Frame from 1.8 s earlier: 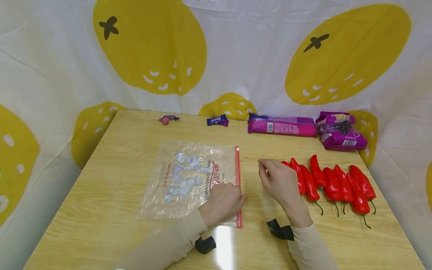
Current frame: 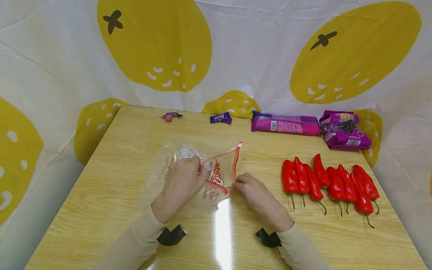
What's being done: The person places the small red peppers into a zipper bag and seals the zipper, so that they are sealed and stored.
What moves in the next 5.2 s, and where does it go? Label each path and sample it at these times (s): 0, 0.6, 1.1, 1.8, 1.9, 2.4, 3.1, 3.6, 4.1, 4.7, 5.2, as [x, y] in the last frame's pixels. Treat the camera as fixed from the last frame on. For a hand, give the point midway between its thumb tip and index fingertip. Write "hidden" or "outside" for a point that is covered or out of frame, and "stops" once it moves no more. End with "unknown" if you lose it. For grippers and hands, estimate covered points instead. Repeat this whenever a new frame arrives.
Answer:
clear Toy Story zipper bag: [191, 174] [177, 172] [171, 170] [170, 171] [170, 171] [170, 174] [166, 174] stops
small red pepper: [290, 177] [290, 177] [286, 176] [257, 167] [246, 171] [203, 174] [157, 178] [153, 176] stops
small red pepper: [301, 176] [301, 176] [301, 176] [301, 176] [301, 176] [301, 176] [301, 176] [301, 176] [296, 176] [233, 173] [167, 165]
right hand: [234, 189] [256, 181] [293, 204] [284, 186] [274, 185] [210, 181] [203, 178] [299, 179] [308, 194] [249, 180] [201, 172]

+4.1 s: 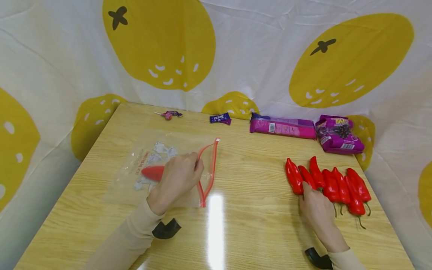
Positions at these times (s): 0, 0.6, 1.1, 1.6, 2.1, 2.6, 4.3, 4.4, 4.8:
small red pepper: [294, 177] [235, 172] [170, 163] [164, 161] [162, 158] stops
small red pepper: [307, 178] [307, 178] [307, 178] [307, 178] [307, 178] [308, 182] hidden [147, 188] [147, 188]
right hand: [305, 194] [249, 180] [201, 171] [193, 168] [279, 172] [313, 193] unknown

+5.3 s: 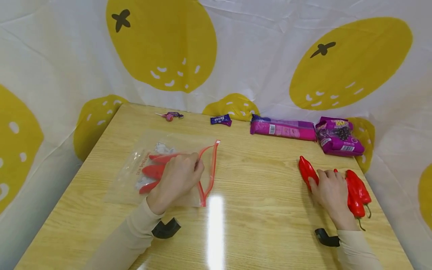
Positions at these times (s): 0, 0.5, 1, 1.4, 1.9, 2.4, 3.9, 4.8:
small red pepper: [308, 173] [300, 170] [222, 175] [205, 174] [155, 178] [153, 179] hidden hidden
small red pepper: [327, 173] [327, 173] [327, 173] [327, 173] [327, 173] [327, 173] [209, 168] hidden
right hand: [316, 177] [305, 176] [229, 178] [197, 178] [189, 173] [267, 171] [219, 170] [195, 168]

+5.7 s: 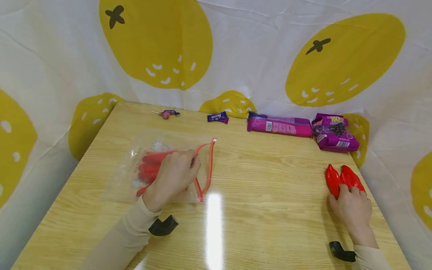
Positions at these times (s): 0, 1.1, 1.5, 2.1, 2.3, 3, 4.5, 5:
small red pepper: [333, 181] [248, 164] [204, 168] hidden hidden hidden hidden hidden
small red pepper: [346, 181] [346, 181] [346, 181] [346, 181] [346, 181] [345, 191] [195, 172] hidden
right hand: [340, 195] [262, 171] [205, 170] [186, 169] [201, 168] [353, 186] [206, 172] [188, 167]

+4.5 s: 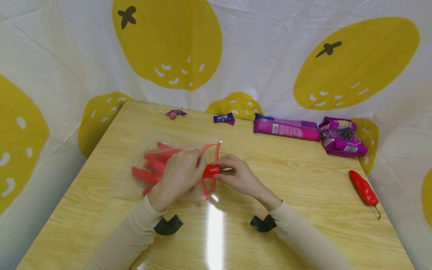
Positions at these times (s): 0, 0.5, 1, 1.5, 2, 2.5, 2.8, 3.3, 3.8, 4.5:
small red pepper: [364, 188] [364, 188] [364, 188] [364, 188] [360, 188] [300, 165] [237, 166] [210, 170] hidden hidden
right hand: [213, 172] [194, 167] [219, 165] [350, 173] [369, 194] [317, 168] [252, 171] [208, 172] [192, 170] [216, 154]

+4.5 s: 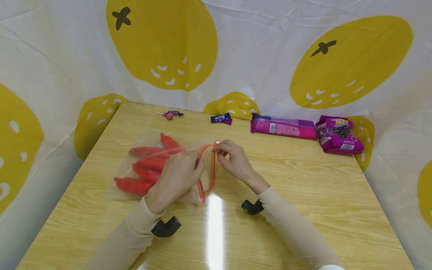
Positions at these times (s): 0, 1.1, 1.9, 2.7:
clear Toy Story zipper bag: [163, 167] [228, 193] [248, 189] hidden
left hand: [196, 165] [223, 189] [247, 225] unknown
right hand: [214, 154] [265, 175] [294, 167] unknown

